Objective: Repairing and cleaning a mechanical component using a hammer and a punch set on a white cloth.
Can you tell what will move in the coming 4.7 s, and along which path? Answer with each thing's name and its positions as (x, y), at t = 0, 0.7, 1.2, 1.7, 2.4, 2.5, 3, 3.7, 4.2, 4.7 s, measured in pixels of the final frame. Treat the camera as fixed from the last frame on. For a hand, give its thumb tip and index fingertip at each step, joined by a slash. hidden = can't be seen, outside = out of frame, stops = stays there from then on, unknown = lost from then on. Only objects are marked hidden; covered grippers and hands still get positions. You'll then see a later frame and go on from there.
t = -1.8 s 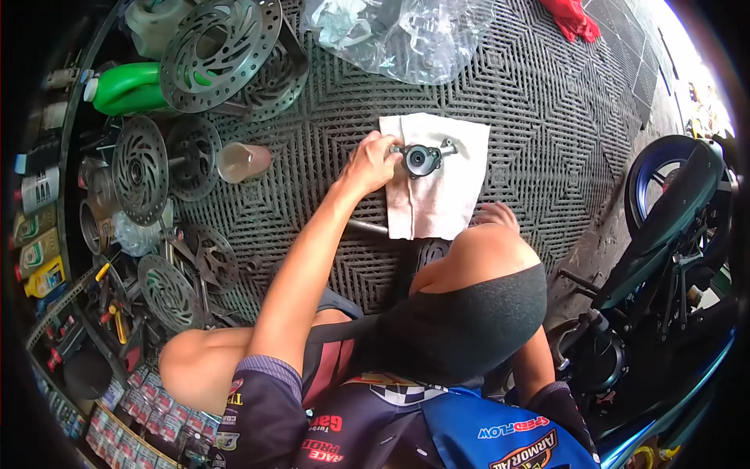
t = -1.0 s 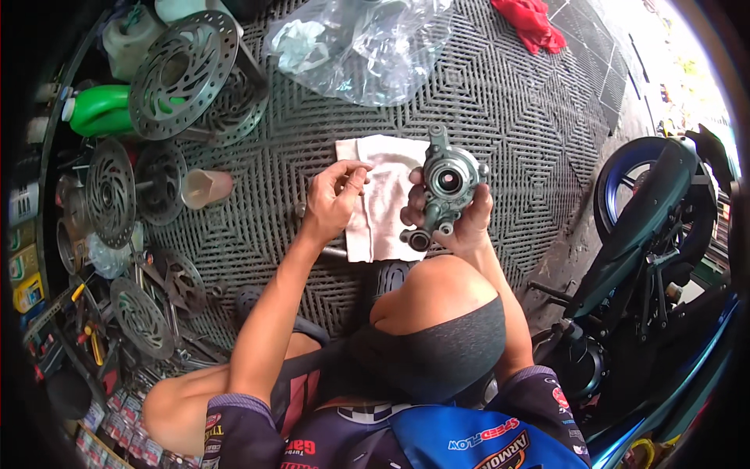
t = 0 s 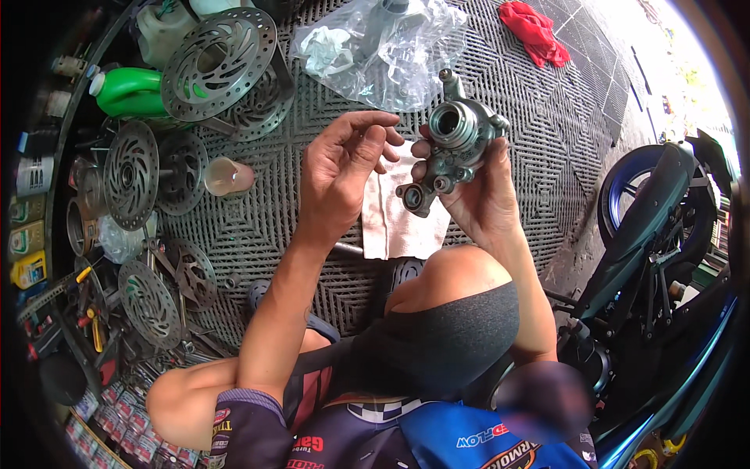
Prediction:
metal water pump housing: (454, 138) (439, 149) (422, 157) (412, 183) (420, 186) stops
long steel tube punch: (348, 250) (348, 250) (348, 250) (348, 250) (340, 245) (349, 244) (334, 162) (263, 259) (216, 274) (168, 288)
small metal driver piece: hidden hidden hidden (319, 207) (269, 233) (238, 256) (252, 257) (268, 259) (218, 275) (171, 264)
left hand: (378, 129)/(397, 121) (402, 138)/(410, 129) (343, 124)/(344, 129) (322, 222)/(313, 198) (275, 243)/(271, 227) (249, 263)/(244, 251) (215, 362)/(219, 357) (280, 267)/(286, 248) (227, 282)/(223, 262) (177, 271)/(179, 257)
right hand: (511, 135)/(426, 125) (428, 182)/(457, 123) (413, 179)/(435, 135) (401, 202)/(421, 162) (357, 256)/(355, 241) (363, 256)/(363, 237) (345, 181)/(347, 157) (288, 266)/(284, 241) (251, 262)/(248, 241) (217, 267)/(211, 245)

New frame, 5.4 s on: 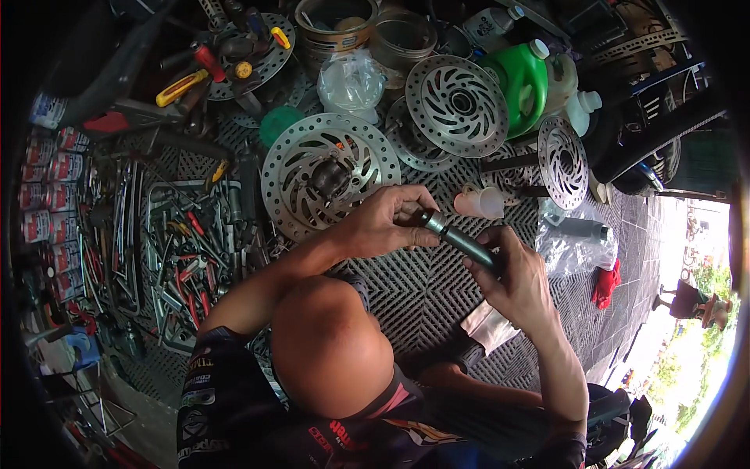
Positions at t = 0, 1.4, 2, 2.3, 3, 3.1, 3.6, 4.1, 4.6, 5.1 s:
long steel tube punch: (466, 244) (470, 246) (469, 249) (473, 247) (469, 235) (468, 227) (470, 192) (500, 57) hidden hidden
small metal driver piece: (417, 216) (419, 220) (420, 222) (428, 225) (422, 210) (414, 202) (395, 169) hidden hidden hidden
left hand: (434, 237)/(438, 217) (435, 240)/(442, 220) (442, 236)/(451, 210) (433, 254)/(428, 240) (433, 240)/(448, 197) (437, 223)/(444, 188) (423, 177)/(423, 157) (398, 159)/(387, 162) (370, 143)/(364, 152) (381, 138)/(377, 144)
right hand: (477, 265)/(491, 245) (482, 262)/(494, 243) (480, 266)/(490, 248) (482, 266)/(491, 248) (479, 254)/(494, 231) (476, 250)/(488, 227) (478, 216)/(480, 188) (530, 81)/(524, 64) (447, 101)/(447, 96) (387, 281)/(391, 248)

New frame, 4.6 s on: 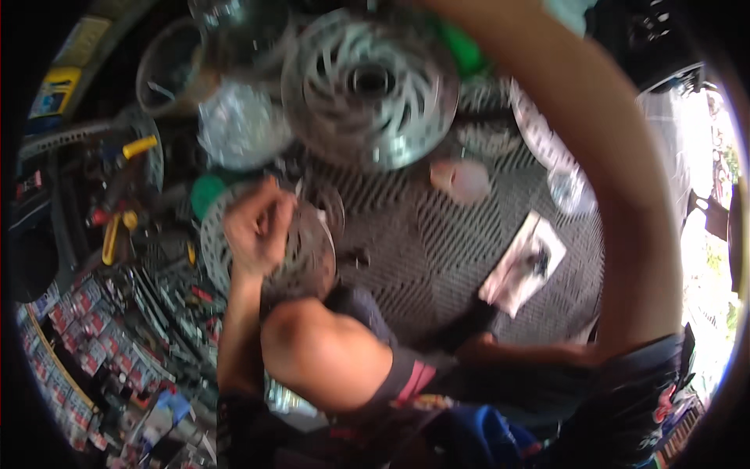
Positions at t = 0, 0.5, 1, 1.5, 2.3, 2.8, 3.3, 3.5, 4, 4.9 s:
dark steel socket: (360, 257) (360, 257) (535, 291) (543, 268) (537, 263) (533, 261) (565, 282) (562, 280) (538, 264) (532, 261)
left hand: (287, 199)/(288, 206) (298, 183)/(300, 188) (289, 167)/(288, 171) (392, 262)/(385, 253) (400, 265)/(390, 257) stops
right hand: (376, 68)/(374, 60) (384, 285)/(380, 247) (525, 297)/(525, 285) (531, 270)/(542, 260) (527, 267)/(538, 257) (523, 266)/(536, 253) (572, 287)/(557, 271) (569, 286)/(557, 269) (532, 269)/(541, 259) (528, 268)/(537, 258)

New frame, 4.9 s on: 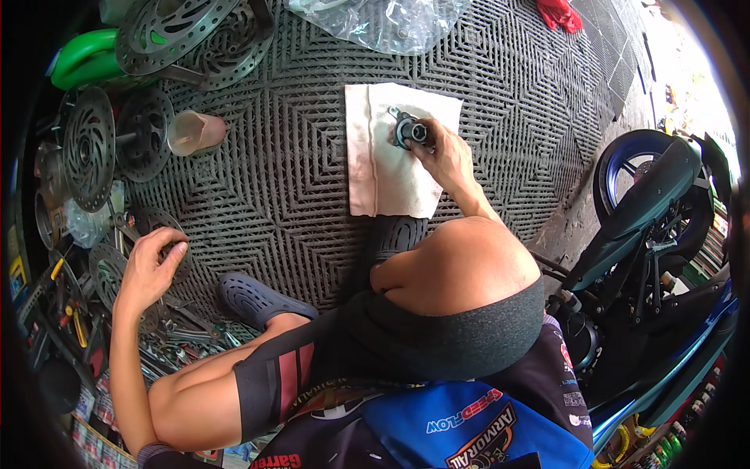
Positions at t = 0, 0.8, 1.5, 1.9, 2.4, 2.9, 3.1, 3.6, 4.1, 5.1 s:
left hand: (181, 247)/(179, 241) (182, 246)/(181, 238) (181, 439)/(185, 430) (224, 382)/(228, 382) (202, 392)/(200, 401) (186, 385)/(196, 390) (183, 384)/(192, 390) (192, 398)/(196, 404) (136, 379)/(137, 383) (166, 424)/(159, 423)
right hand: (412, 145)/(420, 126) (436, 169)/(456, 139) (351, 136)/(311, 131) (424, 64)/(404, 66) (374, 20)/(379, 20) (376, 20)/(377, 15) (266, 159)/(272, 147) (185, 259)/(185, 249) (197, 281)/(191, 263) (171, 306)/(171, 304)

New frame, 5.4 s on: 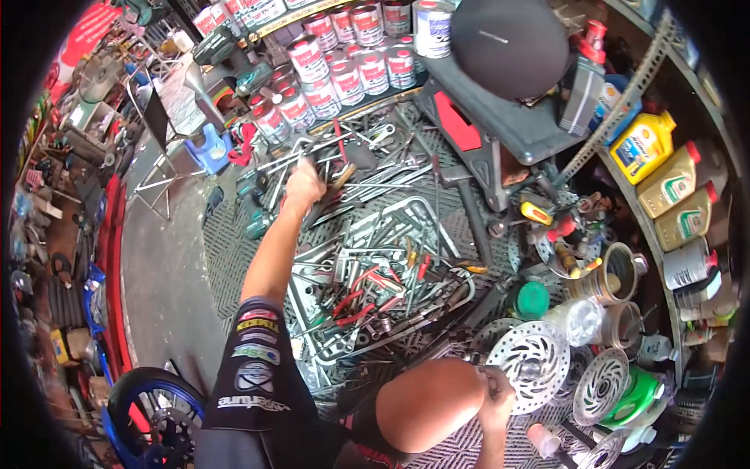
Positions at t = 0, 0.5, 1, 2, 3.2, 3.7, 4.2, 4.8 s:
steel hammer with dark handle: (304, 162) (295, 190) (316, 178) (324, 236) outside stops
long steel socket wrench: hidden hidden hidden hidden hidden (450, 346) (428, 290) hidden
left hand: (317, 176)/(304, 166) (298, 177)/(299, 182) (315, 167)/(313, 172) (369, 284)/(390, 301) outside (447, 330)/(461, 319) (339, 272)/(347, 269) (498, 246)/(498, 238)
right hand: (483, 376)/(483, 372) (484, 379)/(484, 376) (482, 380)/(481, 378) outside/(562, 466) outside outside outside outside

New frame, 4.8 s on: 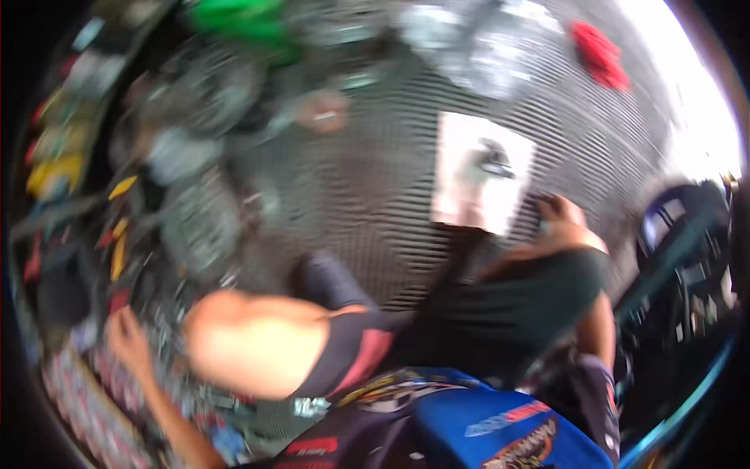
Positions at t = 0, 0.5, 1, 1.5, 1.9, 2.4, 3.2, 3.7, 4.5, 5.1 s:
metal water pump housing: (492, 162) (492, 162) (500, 174) (487, 169) (486, 179) (482, 176) (482, 180) (476, 188) (484, 191) (489, 193)
dark steel socket: (505, 163) (505, 163) (493, 164) (483, 152) (486, 171) (441, 157) (428, 161) stops
left hand: (128, 313)/(127, 309) (464, 177)/(471, 154) (491, 173)/(493, 155) (483, 161)/(476, 144) (483, 181)/(485, 161) (453, 162)/(435, 155) (486, 172)/(475, 160) (479, 181)/(477, 178) (489, 193)/(484, 182) (490, 204)/(480, 186)
right hand: (540, 221)/(545, 201) (526, 199)/(532, 186) (506, 187)/(514, 177) (482, 199)/(493, 195) (473, 204)/(489, 202) (475, 206)/(488, 199) (488, 177)/(490, 171) (484, 187)/(483, 177) (482, 183)/(484, 177) (481, 191)/(491, 184)

